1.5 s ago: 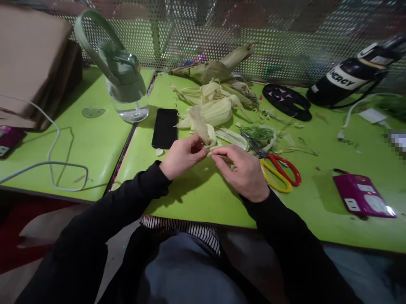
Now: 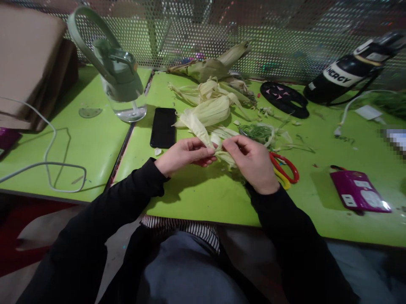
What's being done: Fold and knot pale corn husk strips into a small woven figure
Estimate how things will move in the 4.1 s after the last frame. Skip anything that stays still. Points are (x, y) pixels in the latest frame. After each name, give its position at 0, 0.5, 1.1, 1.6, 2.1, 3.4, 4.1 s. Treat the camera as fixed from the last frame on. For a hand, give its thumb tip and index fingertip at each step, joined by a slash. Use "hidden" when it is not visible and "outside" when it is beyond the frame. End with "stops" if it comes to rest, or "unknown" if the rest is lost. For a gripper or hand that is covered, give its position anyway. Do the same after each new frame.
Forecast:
knotted pale corn husk strips: (216, 151) (217, 149) (212, 148) (218, 148) (219, 160) (215, 161) (216, 160)
left hand: (215, 151)/(218, 149) (216, 154)/(213, 155) (225, 160)/(216, 157) (218, 149)/(213, 156) (228, 163)/(211, 168) (213, 158)/(214, 166) (220, 166)/(216, 159)
right hand: (224, 139)/(223, 148) (219, 147)/(225, 134) (215, 150)/(210, 147) (221, 142)/(221, 142) (230, 145)/(216, 146) (220, 157)/(220, 159) (220, 157)/(221, 161)

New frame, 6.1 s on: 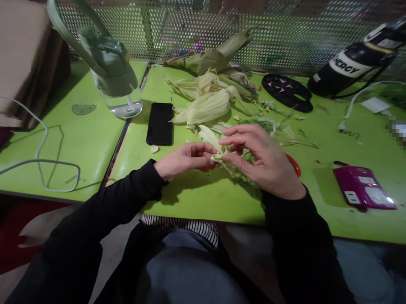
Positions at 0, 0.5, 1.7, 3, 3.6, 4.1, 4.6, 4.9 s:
knotted pale corn husk strips: (217, 157) (214, 159) (215, 145) (225, 149) (218, 150) (217, 155) (215, 154) (213, 153)
left hand: (217, 164)/(216, 157) (218, 165)/(219, 160) (214, 149)/(219, 141) (226, 159)/(216, 144) (230, 160)/(215, 145) (225, 167)/(215, 159) (216, 165)/(210, 161) (216, 163)/(218, 157)
right hand: (222, 153)/(217, 151) (219, 154)/(218, 156) (232, 138)/(233, 139) (231, 137)/(228, 139) (222, 142)/(218, 142) (223, 143)/(217, 131) (219, 151)/(212, 143) (213, 151)/(212, 146)

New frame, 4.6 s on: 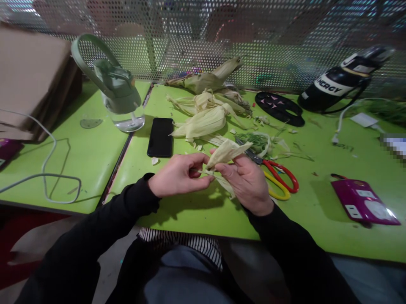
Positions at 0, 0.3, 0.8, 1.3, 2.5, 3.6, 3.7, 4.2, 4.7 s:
knotted pale corn husk strips: (211, 167) (209, 166) (215, 171) (226, 176) (207, 164) (213, 173) (214, 176) (204, 154) (207, 158)
left hand: (212, 178)/(207, 174) (212, 175)/(214, 169) (218, 180)/(218, 176) (225, 183)/(223, 191) (218, 166)/(211, 170) (219, 179)/(213, 184) (221, 178)/(216, 184) (206, 156)/(212, 147) (211, 158)/(213, 151)
right hand: (214, 164)/(208, 156) (209, 164)/(209, 159) (211, 161)/(212, 162) (216, 159)/(216, 161) (208, 168)/(214, 179) (216, 155)/(213, 162) (216, 156)/(218, 154) (201, 167)/(210, 180) (201, 174)/(213, 189)

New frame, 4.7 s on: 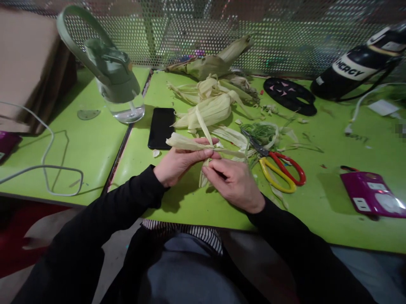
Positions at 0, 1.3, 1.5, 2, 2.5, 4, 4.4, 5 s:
knotted pale corn husk strips: (211, 149) (210, 150) (209, 154) (209, 152) (215, 163) (209, 153) (215, 151) (225, 163)
left hand: (215, 150)/(218, 142) (212, 155)/(210, 149) (214, 158)/(207, 154) (208, 157)/(210, 155) (224, 169)/(218, 177) (209, 157)/(216, 153) (210, 153)/(211, 151) (217, 162)/(221, 169)
right hand: (204, 167)/(217, 182) (220, 152)/(214, 151) (214, 160)/(212, 157) (215, 155)/(215, 143) (213, 155)/(220, 164) (216, 153)/(218, 152) (225, 142)/(228, 143) (229, 135)/(235, 139)

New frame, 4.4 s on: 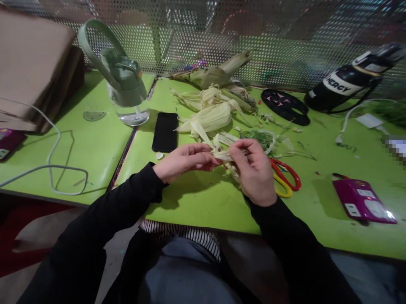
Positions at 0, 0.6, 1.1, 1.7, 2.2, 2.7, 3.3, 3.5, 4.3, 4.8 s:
knotted pale corn husk strips: (218, 155) (227, 167) (220, 163) (215, 161) (207, 159) (204, 159) (215, 158) stops
left hand: (213, 157)/(214, 155) (220, 166)/(223, 173) (224, 162)/(221, 166) (218, 164)/(215, 163) (209, 160)/(207, 158) (210, 176)/(210, 174) (220, 171)/(220, 170) (219, 168)/(217, 168) (214, 161)/(209, 158) (217, 168)/(212, 163)
right hand: (227, 147)/(230, 148) (232, 141)/(237, 145) (226, 153)/(227, 152) (221, 153)/(231, 147) (210, 166)/(215, 157) (207, 165)/(209, 159) (213, 160)/(216, 161) (215, 161)/(217, 158) (215, 163)/(215, 156) (212, 161)/(217, 148)

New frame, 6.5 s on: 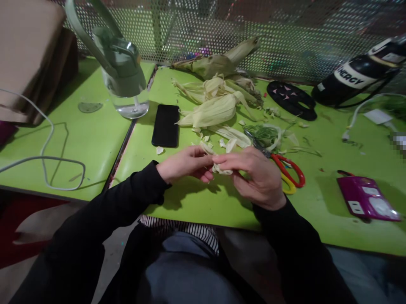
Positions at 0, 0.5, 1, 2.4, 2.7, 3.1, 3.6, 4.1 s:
knotted pale corn husk strips: (217, 165) (221, 164) (221, 161) (221, 163) (220, 161) (218, 162) (218, 154) (215, 144)
left hand: (218, 159)/(217, 165) (224, 161)/(216, 169) (218, 160)/(216, 164) (226, 169)/(223, 166) (226, 166)/(221, 161) (222, 166)/(222, 161) (217, 160)/(214, 150) (214, 151)/(214, 147)
right hand: (225, 167)/(216, 169) (232, 160)/(215, 149) (228, 159)/(223, 153) (226, 165)/(228, 163) (228, 162)/(223, 162) (225, 164)/(219, 162) (223, 158)/(222, 154) (216, 152)/(222, 151)

